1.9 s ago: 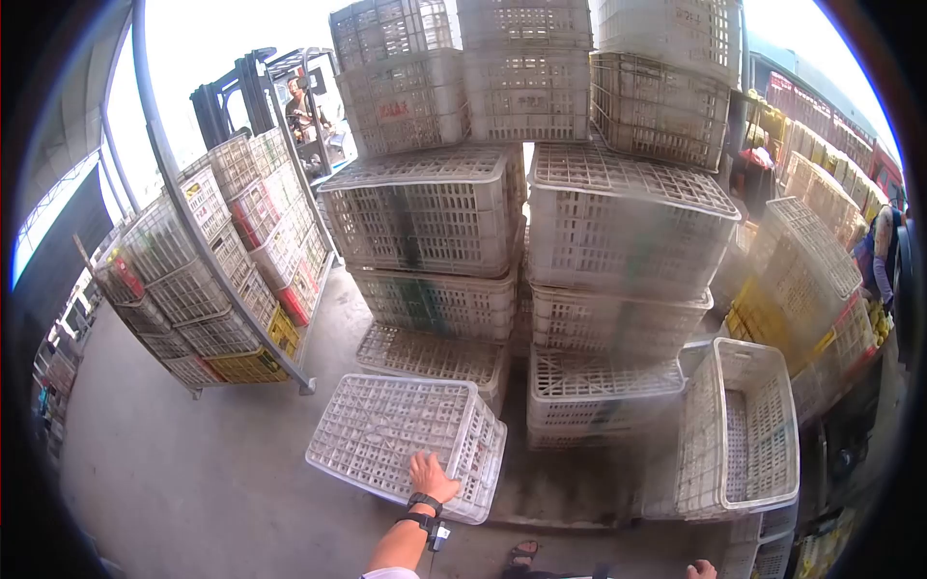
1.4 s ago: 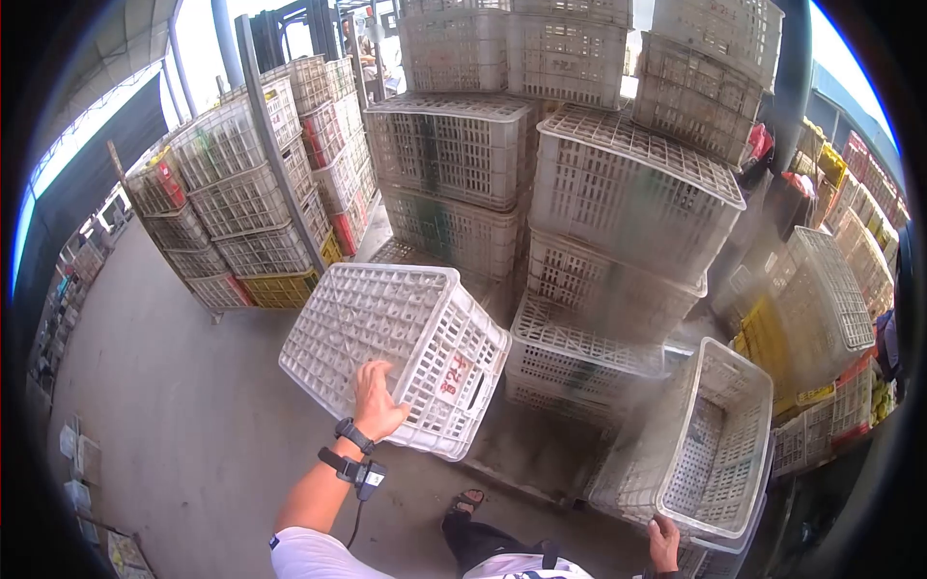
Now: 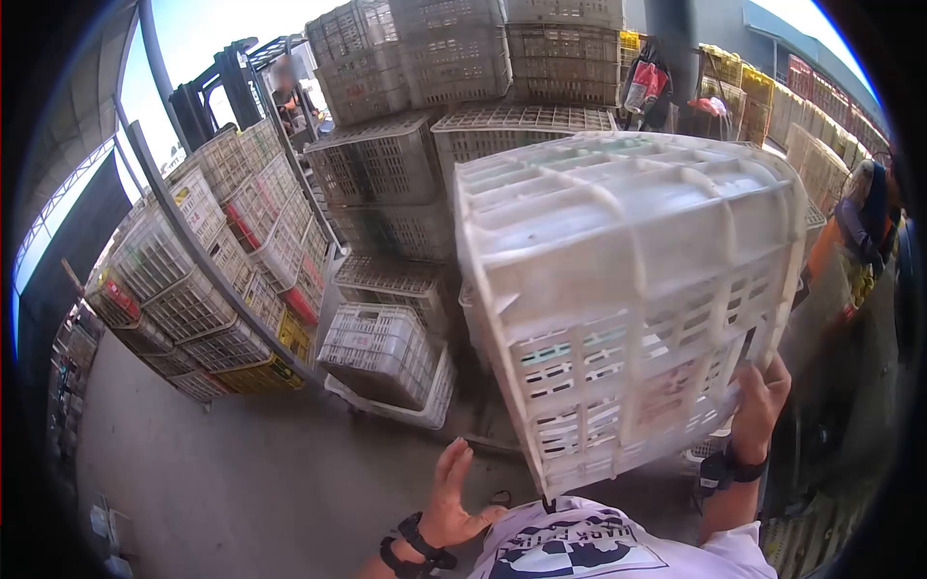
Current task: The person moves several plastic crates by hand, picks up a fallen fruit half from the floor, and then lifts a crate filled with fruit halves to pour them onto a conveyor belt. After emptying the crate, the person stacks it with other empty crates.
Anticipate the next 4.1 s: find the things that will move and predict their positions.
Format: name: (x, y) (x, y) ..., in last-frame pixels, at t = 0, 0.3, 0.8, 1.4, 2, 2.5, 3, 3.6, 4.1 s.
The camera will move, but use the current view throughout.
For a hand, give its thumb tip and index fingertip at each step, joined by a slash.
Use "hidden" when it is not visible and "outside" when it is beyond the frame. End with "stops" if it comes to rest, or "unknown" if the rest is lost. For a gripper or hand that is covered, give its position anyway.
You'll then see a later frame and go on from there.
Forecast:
white plastic crate with red lettering: (630, 297) (810, 265) hidden (756, 454) (717, 506) hidden outside outside (735, 543)
left hand: (502, 510)/(467, 453) (517, 544)/(485, 504) outside/(394, 571) (445, 575)/(427, 553) (415, 538)/(405, 522) (391, 556)/(384, 538) (359, 563)/(351, 544) (348, 565)/(339, 548) (336, 554)/(331, 540)

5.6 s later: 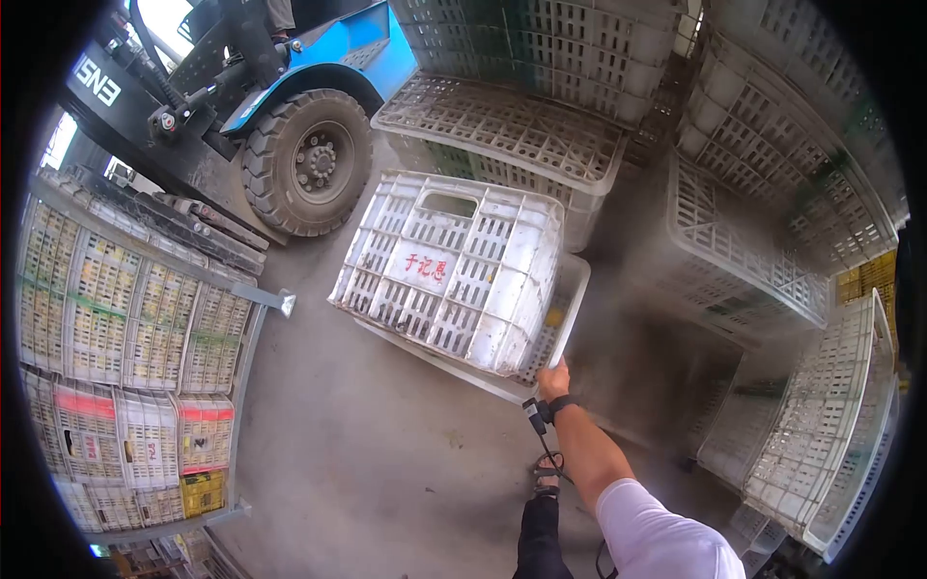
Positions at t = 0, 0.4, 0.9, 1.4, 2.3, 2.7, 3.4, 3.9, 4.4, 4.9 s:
dirty white plastic crate: (452, 272) (515, 275) (685, 450) hidden hidden hidden hidden hidden hidden hidden
clean white plastic crate: (536, 347) (615, 370) (706, 480) outside outside hidden hidden hidden hidden hidden
left hand: outside/(400, 569) (368, 451)/(335, 406) (570, 379)/(534, 303) (757, 536)/(721, 516) unknown
right hand: (545, 370)/(554, 354) (615, 420)/(629, 400) (691, 546)/(712, 519) outside unknown

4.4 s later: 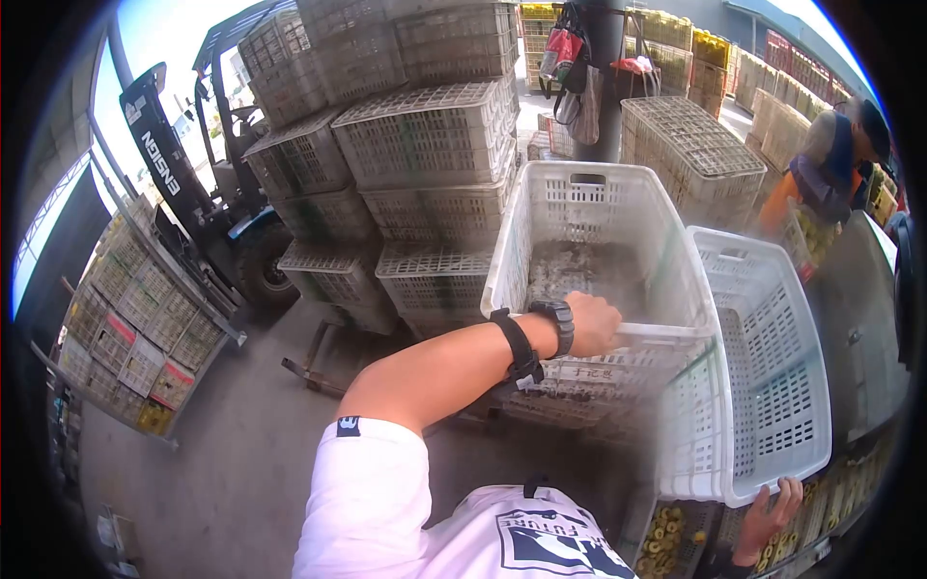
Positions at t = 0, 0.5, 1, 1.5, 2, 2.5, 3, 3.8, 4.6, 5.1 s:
dirty white plastic crate: (597, 282) (604, 280) (612, 300) (613, 307) (612, 313) (603, 318) (611, 333) (607, 337) (605, 336) (613, 331)
clean white plastic crate: (746, 369) (743, 380) (742, 369) (728, 328) (728, 342) (720, 364) stops
left hand: (628, 342)/(600, 334) (608, 338)/(578, 325) (617, 360)/(595, 347) (614, 368)/(595, 357) stops
right hand: (772, 487)/(780, 487) (740, 490)/(756, 475) (729, 464)/(752, 462) (708, 401)/(731, 398) (710, 401)/(729, 388) (649, 424)/(685, 414) (573, 411)/(583, 405) (587, 503)/(581, 501) (586, 576)/(583, 574) (591, 569)/(590, 568)

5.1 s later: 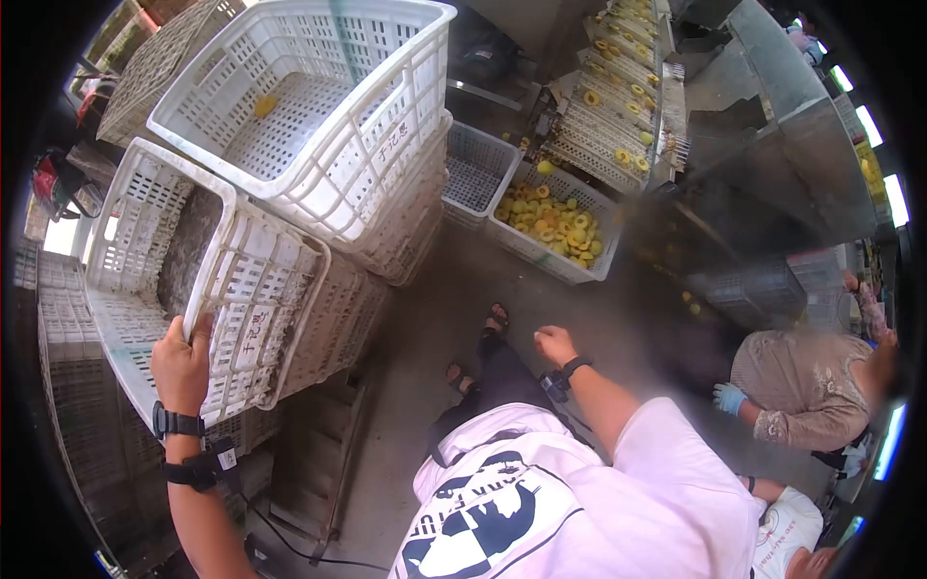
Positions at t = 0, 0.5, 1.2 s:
left hand: (204, 315)/(193, 334) (213, 316)/(181, 276) (367, 100)/(354, 81)
right hand: (538, 335)/(537, 332) (585, 356)/(583, 355) (611, 349)/(610, 348)

